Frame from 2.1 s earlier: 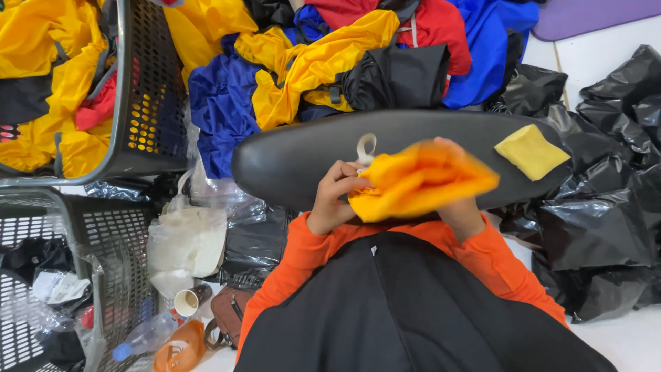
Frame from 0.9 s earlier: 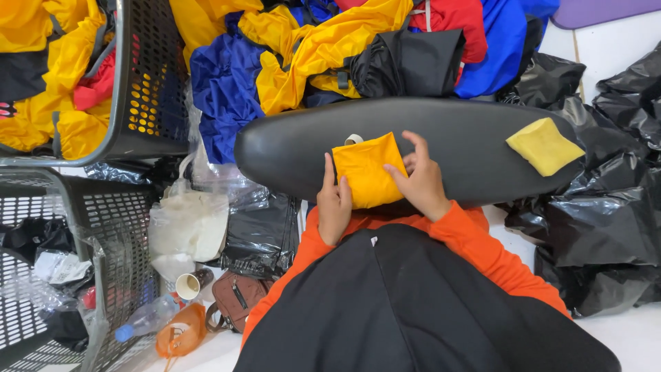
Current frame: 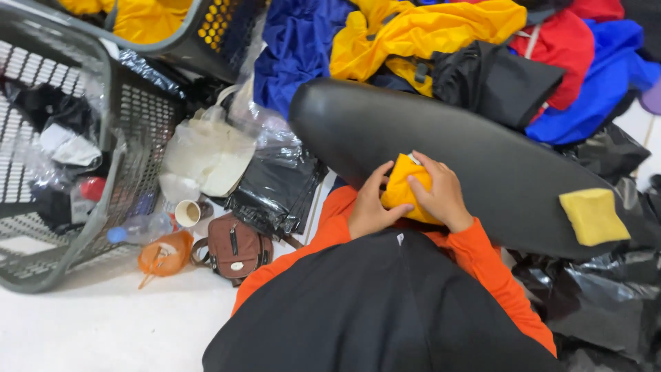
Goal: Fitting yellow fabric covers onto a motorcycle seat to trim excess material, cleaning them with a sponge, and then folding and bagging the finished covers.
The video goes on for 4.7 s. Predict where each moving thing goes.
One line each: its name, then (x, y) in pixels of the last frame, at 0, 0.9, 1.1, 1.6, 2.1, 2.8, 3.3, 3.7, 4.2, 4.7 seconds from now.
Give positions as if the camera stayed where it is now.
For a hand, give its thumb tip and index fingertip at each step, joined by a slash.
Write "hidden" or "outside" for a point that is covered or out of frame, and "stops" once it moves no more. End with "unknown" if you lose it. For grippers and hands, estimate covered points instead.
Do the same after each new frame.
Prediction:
folded yellow fabric cover: (411, 190) (429, 186) (426, 186) (426, 183) (428, 186) (502, 203) (466, 217) (459, 196) (460, 178) (441, 188)
clear plastic bag: hidden hidden (253, 95) (264, 120) (319, 88) (425, 96) (432, 119) (437, 135) (413, 136) (390, 153)
left hand: (413, 209)/(392, 162) (275, 111)/(261, 103) (283, 121)/(269, 110) (255, 130)/(251, 132) (313, 124)/(311, 116) (410, 166)/(411, 142) (425, 168)/(421, 165) (451, 195)/(455, 187) (464, 210)/(477, 202) (451, 207)/(451, 164)
right hand: (412, 181)/(416, 154) (428, 177)/(432, 172) (426, 177)/(430, 172) (427, 175)/(429, 168) (430, 179)/(431, 168) (524, 208)/(520, 191) (482, 205)/(466, 201) (478, 200)/(471, 192) (473, 186)/(464, 183) (451, 189)/(436, 187)

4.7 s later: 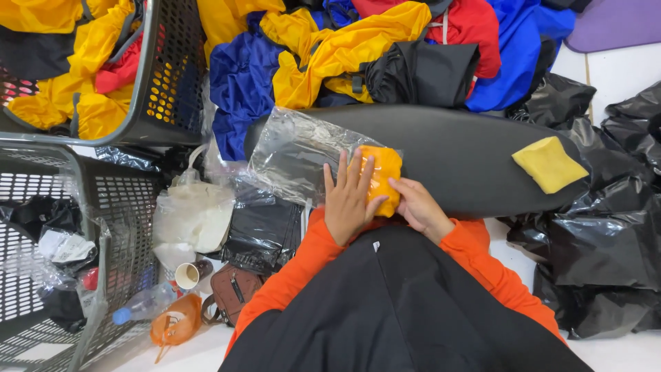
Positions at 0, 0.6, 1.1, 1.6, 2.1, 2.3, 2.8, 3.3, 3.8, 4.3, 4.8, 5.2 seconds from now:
folded yellow fabric cover: (378, 179) (332, 159) (314, 152) (275, 139) (286, 143) (293, 145) (306, 151) (397, 192) (405, 108) (395, 150) (393, 173) (393, 175)
clear plastic bag: (322, 160) (314, 147) (315, 150) (302, 145) (315, 153) (324, 155) (333, 159) (407, 207) (424, 150) (400, 182) (394, 182) (392, 170)
left hand: (386, 194)/(373, 155) (377, 205)/(373, 161) (357, 196)/(347, 152) (354, 208)/(352, 159) (339, 186)/(329, 151) (341, 200)/(341, 174) (330, 201)/(341, 189) (358, 206)/(360, 188) (368, 171)/(376, 153) (357, 199)/(365, 189) (355, 199)/(361, 199) (347, 175)/(353, 195)
right hand: (392, 177)/(381, 178) (365, 176)/(359, 173) (372, 153)/(348, 155) (329, 122)/(309, 130) (384, 167)/(360, 164) (429, 163)/(417, 164) (388, 161)/(388, 135) (477, 173)/(466, 171) (491, 186)/(495, 174) (443, 206)/(439, 188) (440, 205)/(425, 195) (467, 186)/(479, 161)

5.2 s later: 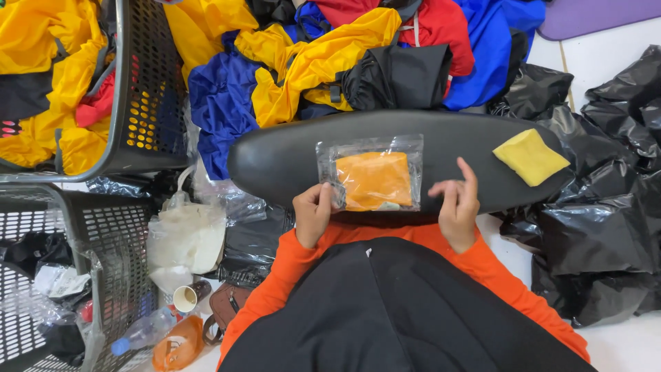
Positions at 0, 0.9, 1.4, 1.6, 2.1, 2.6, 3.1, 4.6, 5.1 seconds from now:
folded yellow fabric cover: (374, 181) (364, 179) (364, 172) (362, 173) (371, 167) (359, 175) (355, 183) (434, 182) (416, 176)
clear plastic bag: (372, 176) (365, 176) (365, 170) (364, 170) (374, 166) (365, 172) (354, 180) (435, 179) (418, 174)
black plastic mailer bag: hidden hidden hidden hidden (230, 249) (230, 249) (240, 251) (302, 189) (298, 186)
left hand: (328, 185)/(337, 204) (376, 190)/(364, 153) (372, 193)/(357, 152) (371, 191)/(354, 150) (380, 186)/(358, 143) (276, 218)/(272, 210) (273, 234)/(264, 229) (350, 198)/(356, 192) (334, 179)/(323, 164)
right hand: (446, 185)/(455, 160) (359, 185)/(352, 158) (356, 183)/(351, 150) (357, 182)/(351, 148) (362, 174)/(361, 142) (357, 179)/(362, 145) (367, 171)/(367, 139) (459, 166)/(459, 167) (442, 159)/(448, 147)

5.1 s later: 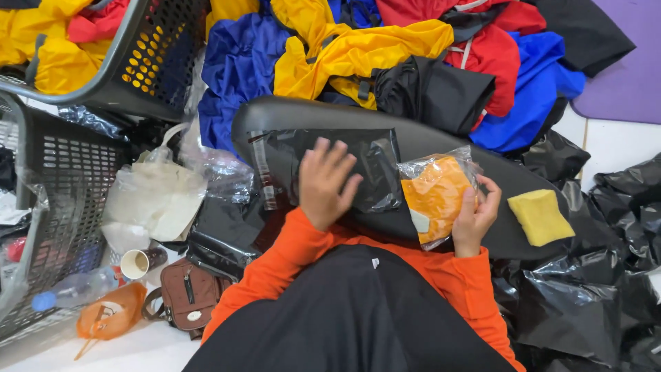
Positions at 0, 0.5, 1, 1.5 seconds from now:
folded yellow fabric cover: (437, 197) (424, 206) (381, 214) (436, 227)
clear plastic bag: (439, 195) (427, 204) (379, 211) (435, 222)
black plastic mailer bag: (326, 169) (329, 169) (334, 177) (391, 196)
left hand: (356, 176)/(350, 156) (297, 206)/(293, 196) (276, 220)/(260, 191) (372, 205)/(380, 169)
right hand: (470, 188)/(478, 178) (465, 186)/(455, 169) (406, 194)/(404, 180) (469, 202)/(457, 189)

